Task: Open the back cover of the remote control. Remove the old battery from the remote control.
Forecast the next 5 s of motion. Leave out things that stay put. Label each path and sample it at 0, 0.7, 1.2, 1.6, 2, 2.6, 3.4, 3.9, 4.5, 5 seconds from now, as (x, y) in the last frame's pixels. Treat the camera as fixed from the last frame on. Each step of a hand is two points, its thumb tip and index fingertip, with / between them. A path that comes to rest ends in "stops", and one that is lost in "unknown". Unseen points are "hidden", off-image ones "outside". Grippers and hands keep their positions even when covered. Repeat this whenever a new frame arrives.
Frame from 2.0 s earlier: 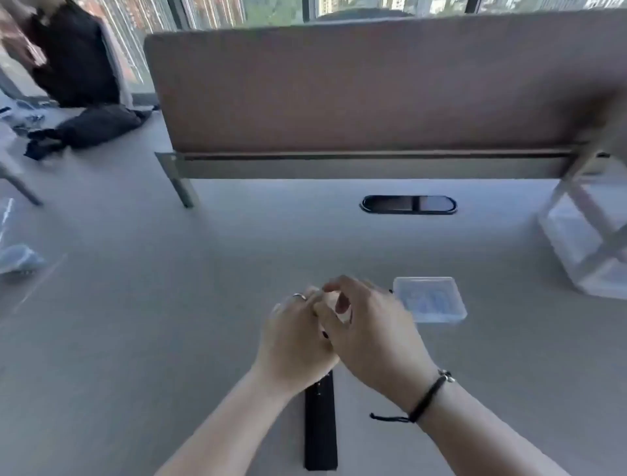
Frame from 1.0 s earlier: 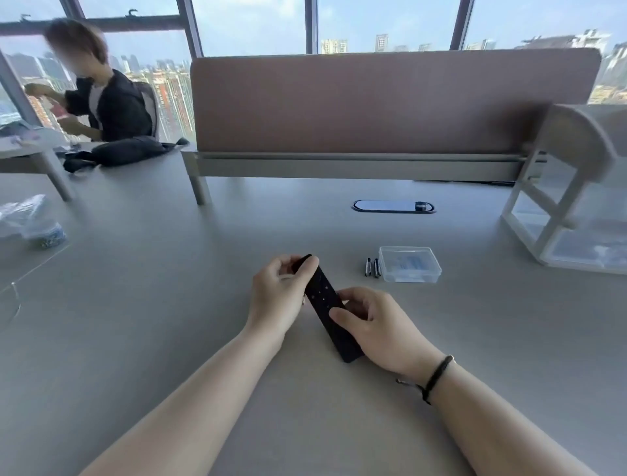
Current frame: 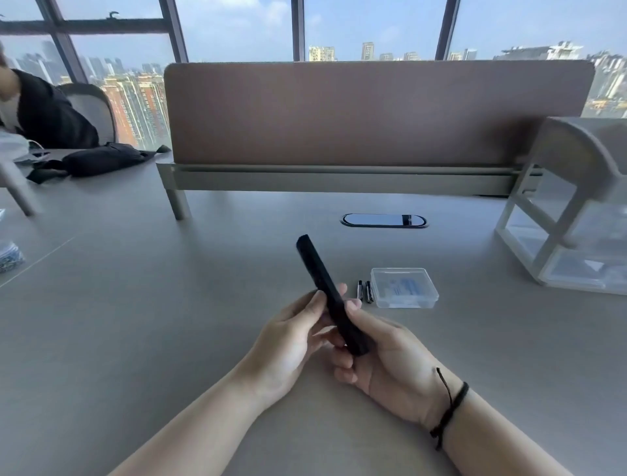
black remote control: (331, 294) (332, 312) (306, 288) (281, 286) (294, 294) (323, 306) (325, 312) (330, 312) (328, 314) (290, 298)
black battery cover: hidden (337, 358) (320, 329) (322, 336) (355, 341) hidden hidden hidden hidden (360, 348)
black and gold battery: hidden hidden hidden (289, 318) (296, 328) (320, 337) hidden hidden hidden (342, 347)
black and gold battery: hidden hidden hidden (298, 313) (308, 328) (331, 340) hidden hidden hidden (300, 326)
left hand: (325, 292)/(348, 291) (326, 297)/(358, 302) (301, 281)/(324, 279) (276, 279)/(299, 275) (289, 274)/(319, 280) (315, 289)/(353, 298) (323, 302)/(348, 304) (327, 303)/(352, 310) (324, 300)/(350, 308) (293, 283)/(311, 284)
right hand: (339, 307)/(320, 317) (326, 316)/(315, 332) (317, 327)/(314, 343) (320, 344)/(322, 352) (348, 334)/(396, 358) (311, 356)/(310, 332) (323, 331)/(329, 341) (326, 329)/(333, 338) (324, 333)/(332, 342) (347, 319)/(352, 326)

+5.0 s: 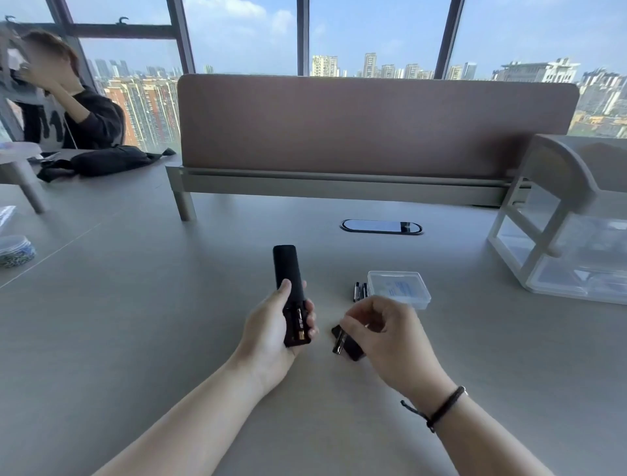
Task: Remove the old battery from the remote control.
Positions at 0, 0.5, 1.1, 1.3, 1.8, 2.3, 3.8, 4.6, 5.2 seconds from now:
black remote control: (292, 295) (297, 296) (313, 304) (312, 304) (318, 305) (314, 307) (310, 303) (310, 297) (298, 296)
black and gold battery: (339, 342) (337, 356) stops
black and gold battery: (300, 323) (303, 327) (316, 332) hidden hidden hidden hidden (315, 324) (339, 338)
left hand: (295, 282)/(311, 285) (297, 281)/(319, 289) (310, 292)/(335, 297) (310, 293)/(336, 297) (314, 293)/(341, 300) (314, 296)/(336, 305) (305, 293)/(331, 299) (309, 289)/(328, 292) (299, 281)/(318, 288)
right hand: (344, 318)/(349, 324) (333, 322)/(339, 321) (323, 351)/(315, 353) (327, 353)/(320, 355) (329, 356)/(314, 343) (321, 334)/(314, 330) (331, 349)/(333, 358) (319, 346)/(310, 345) (340, 341)/(351, 345)

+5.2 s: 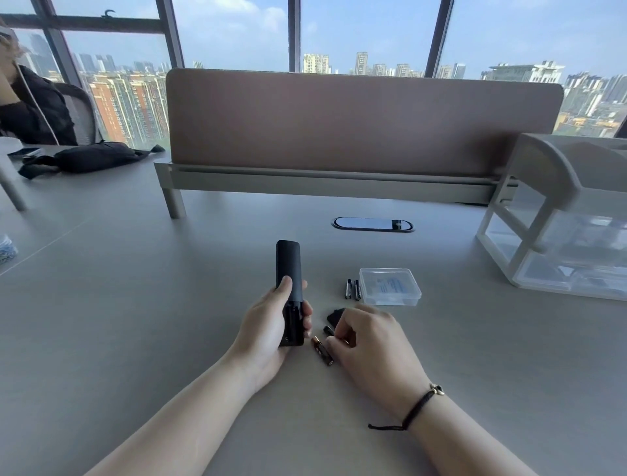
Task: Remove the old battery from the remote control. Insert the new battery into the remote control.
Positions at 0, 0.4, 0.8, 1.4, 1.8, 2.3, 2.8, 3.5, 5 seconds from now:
black remote control: (290, 292) (302, 298) (294, 294) (287, 286) (287, 285) (288, 285) (293, 280) (303, 282) (311, 282)
black and gold battery: (322, 351) (322, 351) (316, 339) (324, 343) stops
dark purple and silver battery: (349, 289) (349, 289) (349, 289) (346, 285) (345, 284) (333, 280) (327, 304) (330, 303) (314, 305)
left hand: (290, 277)/(310, 285) (303, 287)/(319, 292) (293, 278)/(316, 287) (280, 265)/(313, 279) (278, 263)/(313, 277) (278, 263)/(314, 278) (293, 275)/(316, 268) (308, 315)/(327, 285) (317, 325)/(334, 303)
right hand: (332, 337)/(343, 340) (318, 335)/(333, 342) (320, 347)/(326, 341) (343, 282)/(338, 255) (342, 292)/(339, 276) (335, 277)/(327, 273) (328, 308)/(305, 300) (315, 302)/(329, 290) (320, 299)/(321, 287)

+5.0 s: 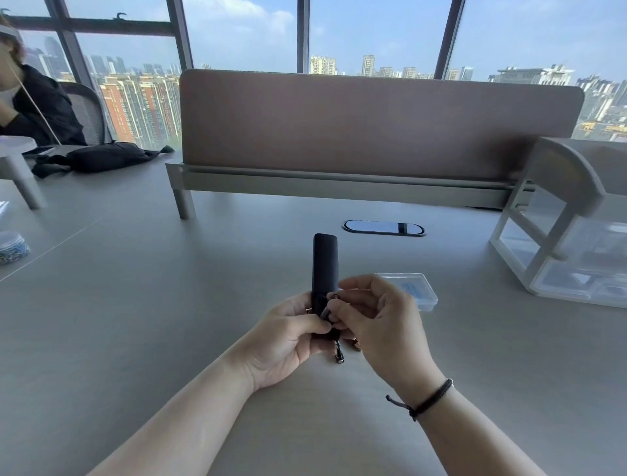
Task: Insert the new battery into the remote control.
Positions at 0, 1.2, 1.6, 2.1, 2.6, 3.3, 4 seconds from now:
dark purple and silver battery: (328, 310) (311, 325) (316, 326) (312, 314) (311, 318) (310, 318) (316, 306)
dark purple and silver battery: hidden hidden (371, 295) (366, 294) (361, 294) (337, 304) (327, 318)
left hand: (331, 331)/(349, 309) (322, 300)/(340, 306) (326, 304)/(340, 301) (326, 305)/(337, 293) (324, 300)/(332, 296) (322, 307)/(337, 300) (329, 306)/(341, 303)
right hand: (335, 304)/(336, 292) (350, 295)/(351, 289) (390, 280)/(384, 274) (379, 300)/(368, 294) (363, 297)/(363, 289) (339, 304)/(332, 319) (322, 328)/(319, 320)

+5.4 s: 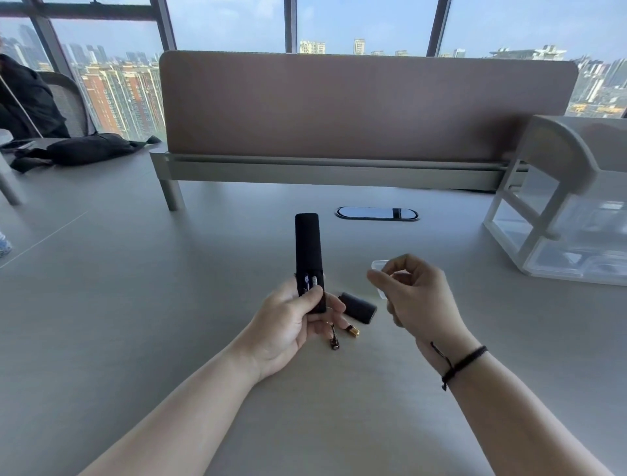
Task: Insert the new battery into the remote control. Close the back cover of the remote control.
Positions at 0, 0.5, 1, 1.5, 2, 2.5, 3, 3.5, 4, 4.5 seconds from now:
black battery cover: (358, 307) (360, 306) (360, 306) (366, 299) (324, 309) (324, 309) (327, 311) (323, 312) (316, 312) (318, 309)
dark purple and silver battery: (306, 290) (309, 301) (311, 306) (310, 303) (309, 284) (314, 283) (311, 284) (308, 285) (304, 286) hidden
dark purple and silver battery: (315, 290) (318, 302) (321, 306) (319, 302) (317, 281) (323, 281) (319, 282) (316, 283) (312, 284) hidden
left hand: (321, 289)/(327, 288) (320, 281)/(334, 282) (323, 288)/(331, 279) (318, 283)/(328, 275) (308, 275)/(326, 274) (330, 296)/(341, 276) (331, 293)/(343, 281) (331, 292)/(337, 276) (328, 288)/(328, 269) (326, 286)/(334, 269)
right hand: (370, 272)/(386, 281) (356, 307)/(365, 306) (360, 309)/(362, 296) (366, 303)/(369, 303) (327, 313)/(335, 311) (328, 310)/(340, 304) (329, 308)/(344, 310) (328, 310)/(345, 311) (325, 311)/(343, 315) (325, 315)/(355, 305)

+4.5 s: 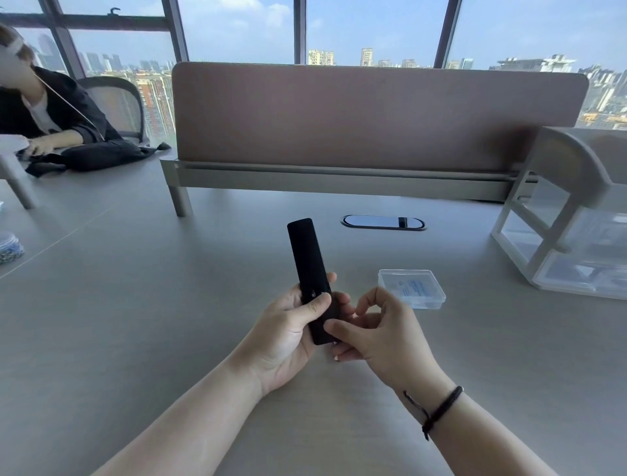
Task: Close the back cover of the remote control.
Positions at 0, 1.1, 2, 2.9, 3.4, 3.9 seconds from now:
black remote control: (313, 279) (318, 278) (328, 283) (350, 315) (361, 337) (354, 337)
black battery cover: (323, 320) (332, 311) (329, 318) hidden hidden hidden
left hand: (331, 297)/(340, 279) (334, 300)/(346, 287) (336, 293)/(353, 301) (364, 327)/(381, 325) (371, 337)/(387, 349) (365, 330)/(383, 345)
right hand: (329, 326)/(360, 317) (322, 325)/(336, 308) (322, 341)/(331, 284) (365, 291)/(354, 286) (365, 280)/(356, 294) (356, 293)/(340, 305)

